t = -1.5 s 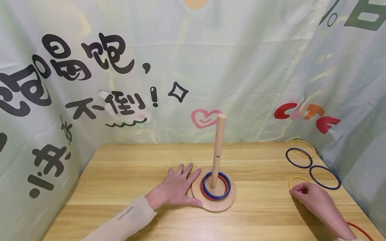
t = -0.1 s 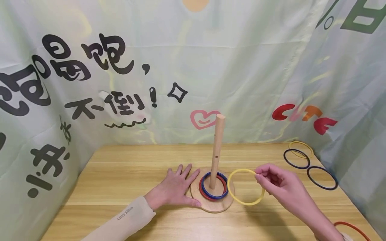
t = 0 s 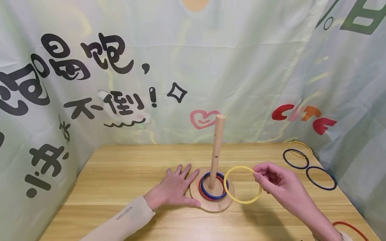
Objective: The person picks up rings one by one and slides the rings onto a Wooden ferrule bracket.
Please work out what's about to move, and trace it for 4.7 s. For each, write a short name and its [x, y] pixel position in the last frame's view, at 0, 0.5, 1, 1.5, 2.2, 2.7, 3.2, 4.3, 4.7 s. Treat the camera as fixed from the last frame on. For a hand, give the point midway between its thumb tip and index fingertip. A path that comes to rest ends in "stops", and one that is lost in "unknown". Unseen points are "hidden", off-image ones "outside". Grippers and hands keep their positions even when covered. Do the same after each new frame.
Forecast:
yellow ring: [243, 185] [235, 158] [230, 130] [224, 133] [217, 167] [215, 181] [216, 184] stops
right hand: [258, 176] [255, 151] [251, 126] [241, 129] [230, 161] [229, 175] [231, 180] [262, 163] [282, 158]

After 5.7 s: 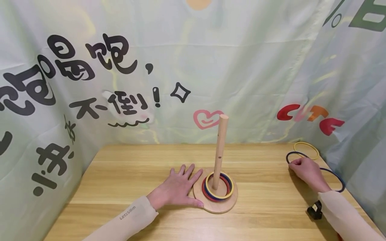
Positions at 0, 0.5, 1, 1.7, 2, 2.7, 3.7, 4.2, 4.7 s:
blue ring: [299, 161] [280, 159] [263, 168] [255, 167] [252, 154] [230, 129] [220, 173] [220, 183] [223, 184]
right hand: [296, 167] [280, 166] [270, 168] [273, 161] [270, 150] [250, 126] [235, 167] [235, 178] [239, 179]

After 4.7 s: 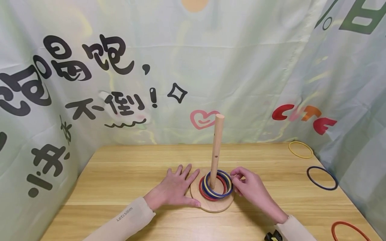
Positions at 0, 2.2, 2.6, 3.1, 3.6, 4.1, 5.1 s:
red ring: [350, 234] [309, 206] [274, 197] [251, 156] [225, 130] [221, 145] [218, 177]
right hand: [235, 178] [311, 217] [287, 191] [265, 150] [242, 125] [235, 141] [232, 173]

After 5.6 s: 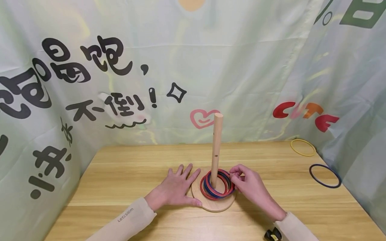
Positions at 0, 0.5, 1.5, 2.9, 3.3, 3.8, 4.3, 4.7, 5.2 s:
blue ring: [325, 175] [325, 175] [325, 176] [260, 180] [248, 155] [232, 124] [219, 142] [220, 166] [221, 181]
right hand: [234, 176] [262, 175] [325, 181] [273, 171] [262, 146] [247, 118] [232, 135] [232, 159] [235, 174]

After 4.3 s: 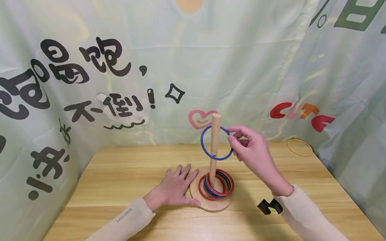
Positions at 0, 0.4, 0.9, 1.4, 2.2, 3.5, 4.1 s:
blue ring: [217, 143] [218, 166] [219, 181] stops
yellow ring: [300, 147] [300, 147] [300, 147] [300, 147] [300, 147] [271, 162] [251, 188]
right hand: [229, 136] [230, 159] [233, 174] [249, 171] [302, 151] [277, 164] [257, 178]

